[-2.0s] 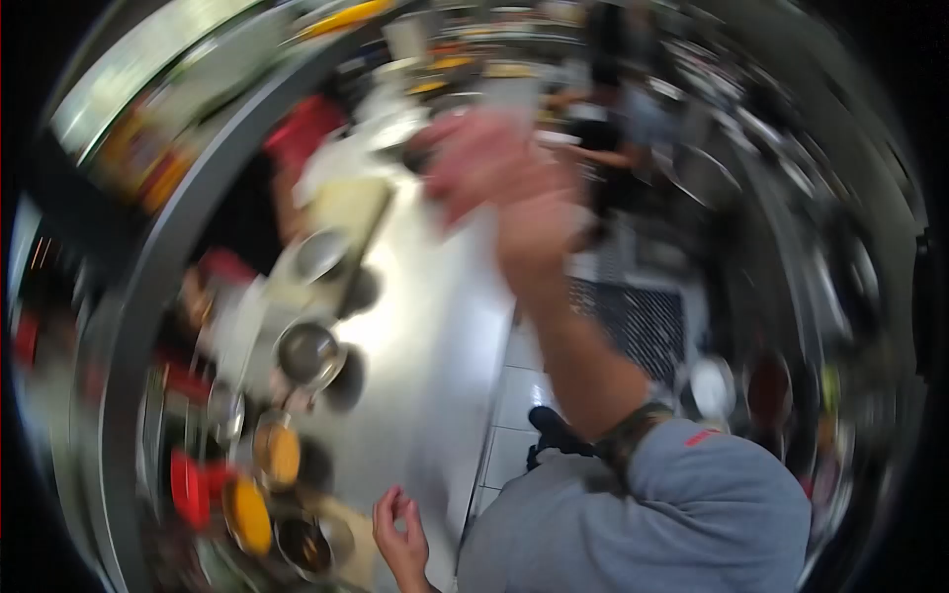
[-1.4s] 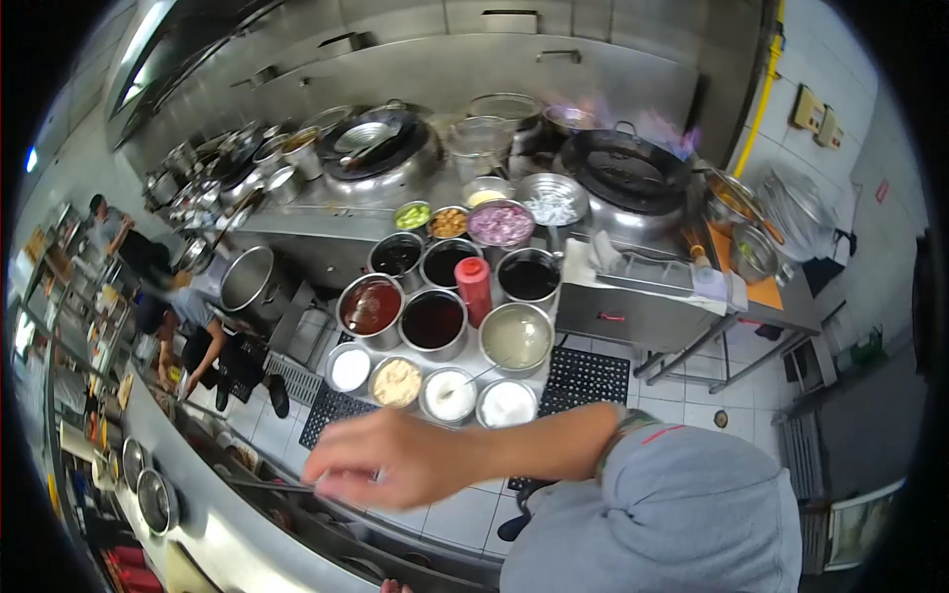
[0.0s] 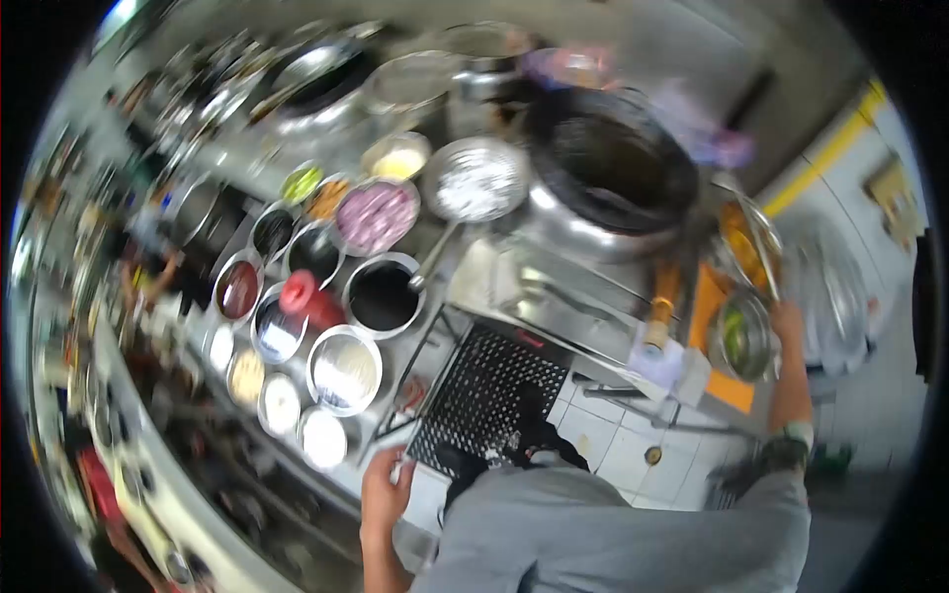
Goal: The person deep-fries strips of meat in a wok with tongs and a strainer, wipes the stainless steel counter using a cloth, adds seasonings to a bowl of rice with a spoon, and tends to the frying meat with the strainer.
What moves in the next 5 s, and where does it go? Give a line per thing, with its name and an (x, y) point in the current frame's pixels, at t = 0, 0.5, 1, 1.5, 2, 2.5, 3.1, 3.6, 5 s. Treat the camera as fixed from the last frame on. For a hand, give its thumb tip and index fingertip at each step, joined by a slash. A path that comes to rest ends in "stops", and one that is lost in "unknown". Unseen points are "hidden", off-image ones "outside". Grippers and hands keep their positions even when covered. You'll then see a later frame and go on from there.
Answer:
long steel ladle with wooden handle: (753, 237) (759, 226) (684, 200) (663, 161) (670, 202) (703, 161) (699, 163) (683, 188) (675, 182)
left hand: (411, 463)/(403, 449) (443, 467)/(436, 471) (446, 455)/(444, 454) (436, 508)/(432, 504) (435, 482)/(435, 481) (425, 489)/(428, 488) (624, 257)/(619, 223) (639, 230)/(627, 224) (640, 223)/(629, 214)
right hand: (772, 310)/(777, 302) (786, 326)/(789, 302) (750, 292)/(744, 261) (707, 241)/(706, 213) (709, 251)/(700, 252) (739, 219)/(734, 211) (720, 256)/(726, 231) (718, 225)/(718, 232) (711, 214)/(711, 221)

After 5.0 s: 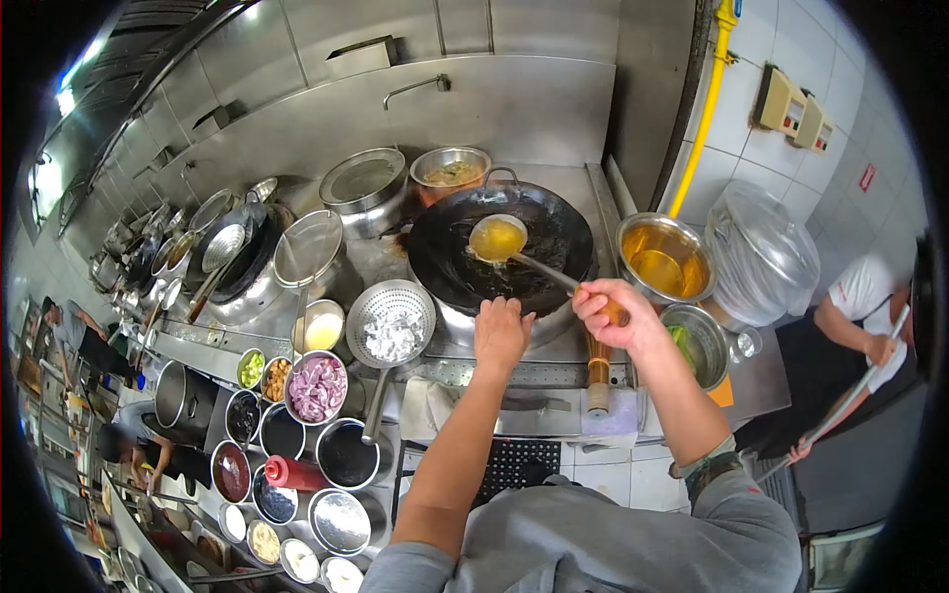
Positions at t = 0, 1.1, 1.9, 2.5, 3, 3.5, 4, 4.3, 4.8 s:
long steel ladle with wooden handle: (543, 268) (544, 269) (558, 222) (533, 257) (454, 213) (341, 239) (348, 245) (525, 189) (657, 250)
wire mesh strainer: (307, 249) (307, 249) (307, 249) (306, 249) (296, 241) (253, 223) (244, 242) (308, 241) (309, 249)
left hand: (530, 317)/(517, 314) (530, 313)/(517, 312) (528, 313)/(515, 305) (311, 342)/(282, 325) (291, 330)/(296, 339) (235, 339)/(239, 345) (239, 345)/(245, 351) (281, 338)/(285, 341) (400, 421)/(396, 414)
right hand: (586, 283)/(588, 290) (578, 300)/(576, 299) (592, 293)/(597, 267) (575, 268)/(576, 274) (481, 212)/(475, 222) (343, 253)/(347, 257) (394, 305)/(386, 275) (581, 288)/(574, 248) (711, 317)/(699, 287)

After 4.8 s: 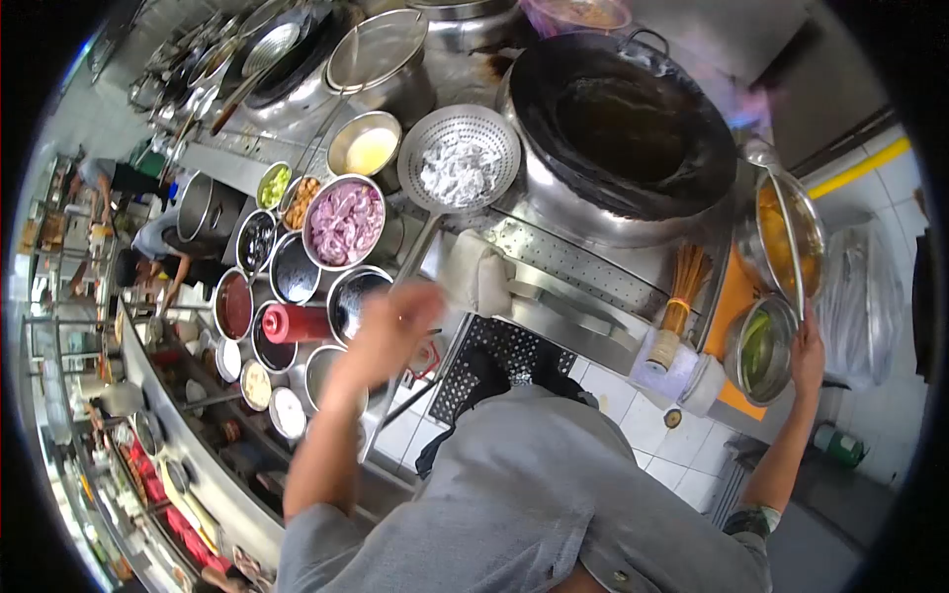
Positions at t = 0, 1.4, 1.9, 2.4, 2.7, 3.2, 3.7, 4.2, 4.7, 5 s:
perforated steel skimmer: (458, 160) (458, 160) (456, 160) (456, 176) (442, 158) (449, 125) (435, 135) (430, 144) (438, 142) (440, 143)
metal tongs: hidden (457, 395) (590, 244) (470, 135) (449, 145) (441, 31) (458, 80) (427, 6) (636, 58) (558, 41)
flour-coated meat strips: (458, 172) (458, 172) (458, 172) (454, 188) (437, 172) (443, 132) (430, 149) (424, 160) (433, 157) (433, 159)
left hand: (436, 311)/(434, 295) (465, 421)/(474, 412) (431, 266)/(421, 253) (459, 291)/(456, 285) (434, 326)/(432, 296) (421, 294)/(423, 265) (419, 306)/(417, 274) (418, 310)/(417, 280) (421, 313)/(420, 290) (418, 316)/(419, 288)
right hand: (801, 338)/(810, 301) (481, 422)/(475, 413) (613, 290)/(613, 254) (493, 138)/(495, 127) (469, 147)/(474, 139) (472, 27)/(479, 22) (478, 84)/(482, 71) outside (654, 66)/(661, 65) (586, 51)/(593, 42)

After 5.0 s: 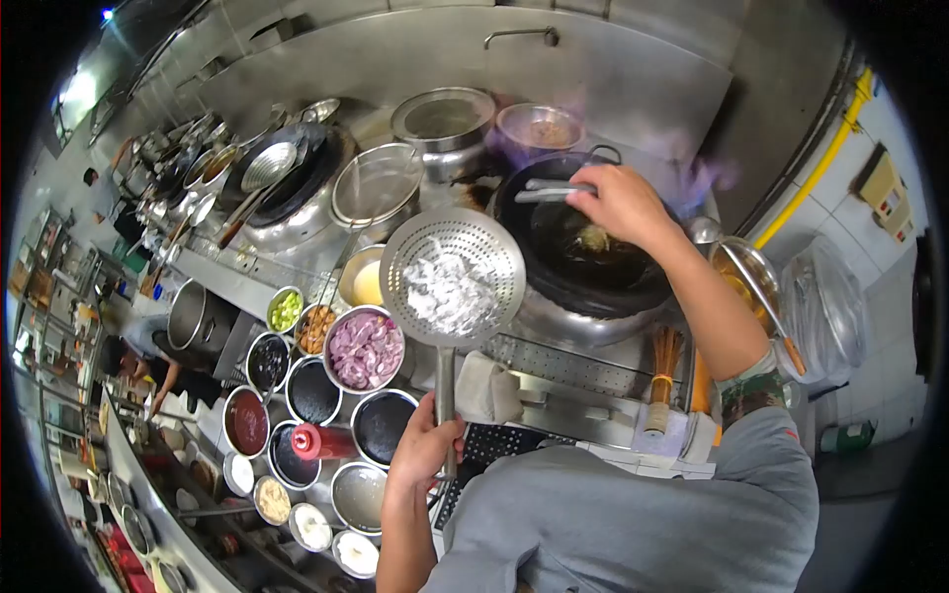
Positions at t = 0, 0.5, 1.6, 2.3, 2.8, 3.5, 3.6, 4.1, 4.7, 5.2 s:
perforated steel skimmer: (452, 277) (433, 282) (444, 276) (441, 281) (438, 275) (455, 260) (455, 259) (451, 271) (441, 268) (449, 265)
metal tongs: (555, 191) (478, 242) (616, 130) (521, 213) (474, 219) (658, 158) (653, 191) (589, 212) (503, 212) (593, 200)
left hand: (462, 424)/(456, 402) (457, 423)/(450, 405) (453, 420)/(448, 398) (457, 427)/(450, 402) (460, 423)/(452, 402) (457, 406)/(451, 388) (456, 410)/(450, 393) (459, 420)/(450, 398) (459, 412)/(451, 390) (458, 409)/(452, 385)
right hand: (576, 198)/(579, 188) (498, 240)/(498, 230) (635, 130)/(635, 130) (540, 218)/(542, 207) (494, 220)/(495, 216) (677, 165)/(677, 165) (668, 195)/(671, 194) (609, 215)/(613, 207) (523, 214)/(522, 211) (603, 204)/(607, 197)

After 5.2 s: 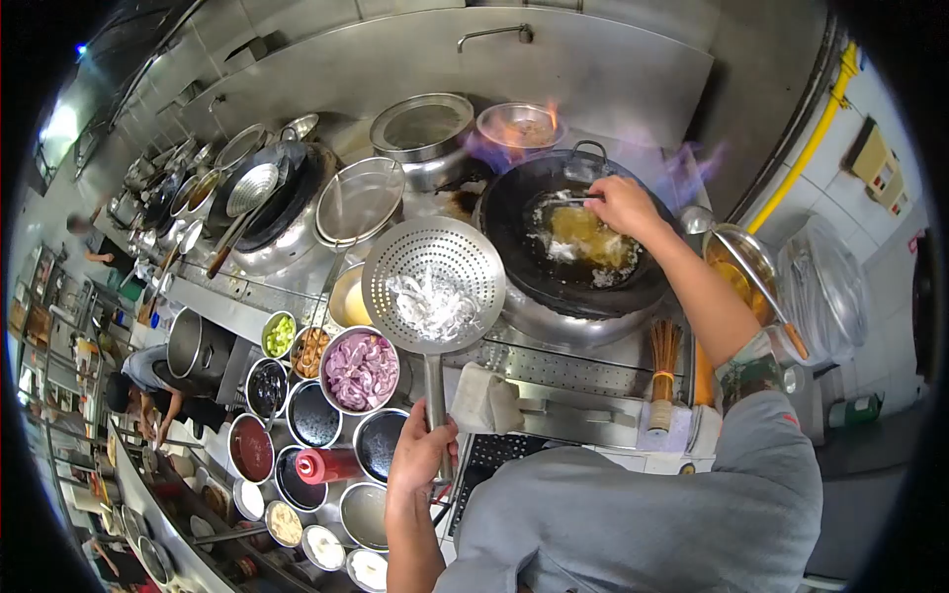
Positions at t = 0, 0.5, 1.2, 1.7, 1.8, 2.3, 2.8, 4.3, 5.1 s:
metal tongs: (578, 202) (460, 267) (636, 187) (500, 270) (484, 293) (504, 174) (583, 146) (598, 247) (455, 266)
flour-coated meat strips: (433, 305) (434, 298) (433, 299) (435, 303) (432, 301) (427, 297) (422, 304) (413, 301) (427, 287)
right hand: (589, 205)/(593, 197) (476, 266)/(476, 259) (647, 190)/(648, 186) (521, 275)/(521, 260) (502, 297)/(502, 287) (523, 176)/(518, 173) (598, 149)/(598, 148) (612, 248)/(612, 242) (470, 270)/(470, 260)

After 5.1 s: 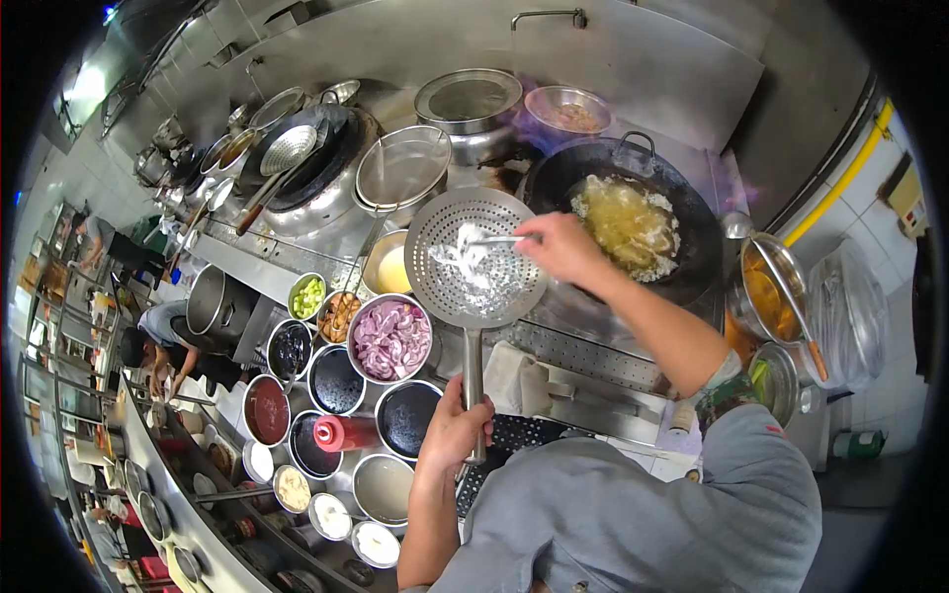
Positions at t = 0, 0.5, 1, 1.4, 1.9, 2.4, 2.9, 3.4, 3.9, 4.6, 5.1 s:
perforated steel skimmer: (476, 258) (483, 252) (485, 260) (488, 256) (473, 257) (482, 251) (491, 219) (508, 73) (474, 89) (491, 82) (492, 211)
metal tongs: (504, 240) (672, 223) (652, 204) (478, 250) (498, 258) (614, 138) (664, 193) (718, 181) (816, 338) (788, 298) (743, 320)
flour-coated meat strips: (469, 259) (461, 260) (464, 267) (462, 261) (472, 261) (571, 145) (628, 228) stops
left hand: (492, 408)/(482, 380) (486, 396)/(480, 378) (490, 406)/(482, 384) (500, 413)/(490, 386) (497, 406)/(485, 380) (495, 397)/(486, 378) (499, 372)/(489, 352) (477, 129)/(487, 137) (474, 113)/(478, 115) (463, 105)/(457, 84) (478, 313)/(474, 304)
right hand: (520, 246)/(520, 236) (686, 228)/(686, 222) (658, 216)/(664, 207) (494, 262)/(495, 252) (514, 269)/(517, 265) (630, 151)/(630, 143) (675, 199)/(675, 196) (733, 198)/(734, 192) (820, 362)/(829, 354) (793, 324)/(794, 312) (753, 345)/(748, 329)

